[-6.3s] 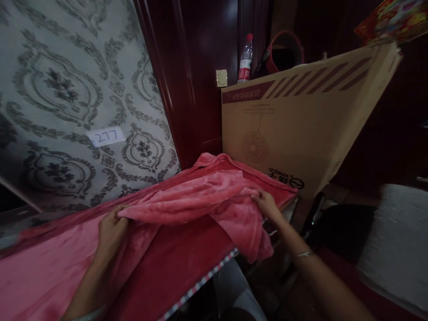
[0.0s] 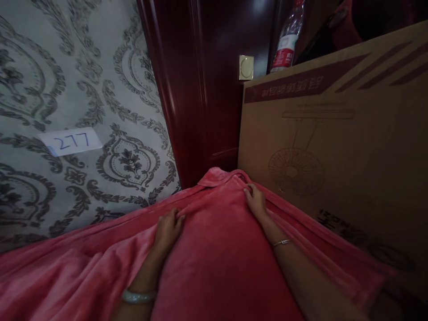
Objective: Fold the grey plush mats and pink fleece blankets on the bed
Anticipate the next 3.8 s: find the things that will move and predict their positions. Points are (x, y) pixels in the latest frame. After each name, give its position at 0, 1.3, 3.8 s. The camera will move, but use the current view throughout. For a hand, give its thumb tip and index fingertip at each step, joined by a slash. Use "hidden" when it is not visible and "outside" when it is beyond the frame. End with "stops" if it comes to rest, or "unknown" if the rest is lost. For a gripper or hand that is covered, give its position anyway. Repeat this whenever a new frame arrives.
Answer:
pink fleece blanket: (181, 259) (183, 264) (221, 263)
left hand: (182, 216)/(182, 216) (177, 223)/(177, 221) (238, 183)/(238, 183)
right hand: (244, 190)/(242, 188) (242, 199)/(245, 199) (321, 247)/(314, 243)

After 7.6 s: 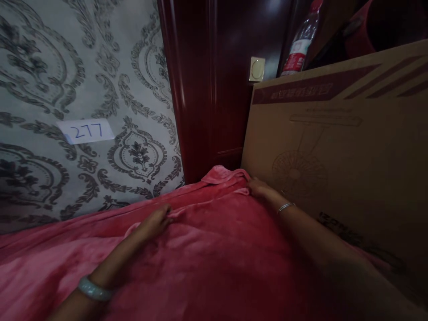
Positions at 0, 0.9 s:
pink fleece blanket: (187, 263) (164, 292)
left hand: (172, 217)/(170, 217) (155, 220)/(155, 228)
right hand: (249, 189)/(246, 189) (259, 186)/(259, 186)

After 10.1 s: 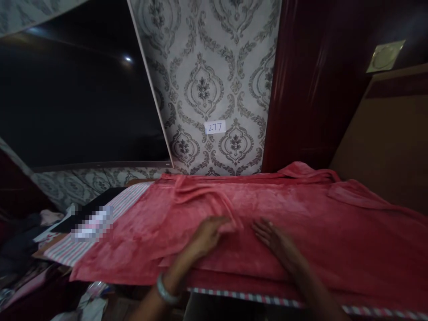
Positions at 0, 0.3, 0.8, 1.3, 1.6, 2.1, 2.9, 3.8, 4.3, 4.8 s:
pink fleece blanket: (274, 227) (275, 228) (272, 227) (270, 224) (270, 222) (267, 223) (268, 229) (264, 229) stops
left hand: (219, 230)/(228, 221) (222, 261)/(235, 237) (222, 264)/(235, 238) (223, 261)/(236, 238) (223, 260)/(237, 239) (235, 255)/(238, 242) (232, 266)/(242, 252) (169, 233)/(164, 243) (171, 218)/(167, 226) (189, 187)/(186, 190)
right hand: (269, 224)/(263, 219) (261, 229)/(258, 221) (229, 201)/(222, 192) (214, 190)/(210, 191) (212, 215)/(207, 201) (225, 171)/(226, 174) (230, 188)/(232, 178) (234, 212)/(236, 198) (232, 214)/(233, 202) (231, 217)/(232, 202)

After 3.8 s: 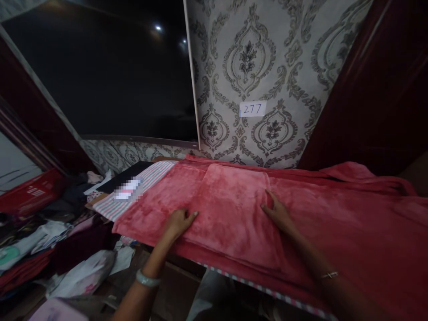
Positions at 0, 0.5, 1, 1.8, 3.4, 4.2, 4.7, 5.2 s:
pink fleece blanket: (294, 227) (293, 229) (292, 228) (300, 235) (276, 214) (272, 206) (278, 210) (273, 208)
left hand: (194, 211)/(188, 219) (196, 197)/(191, 203) (213, 170)/(210, 173) (200, 188)/(197, 182) (256, 184)/(258, 176) (256, 181)/(256, 176) (255, 182)/(256, 177) (261, 180)/(260, 177)
right hand: (261, 203)/(264, 189) (258, 205)/(260, 193) (257, 208)/(259, 193) (257, 211)/(260, 191) unknown

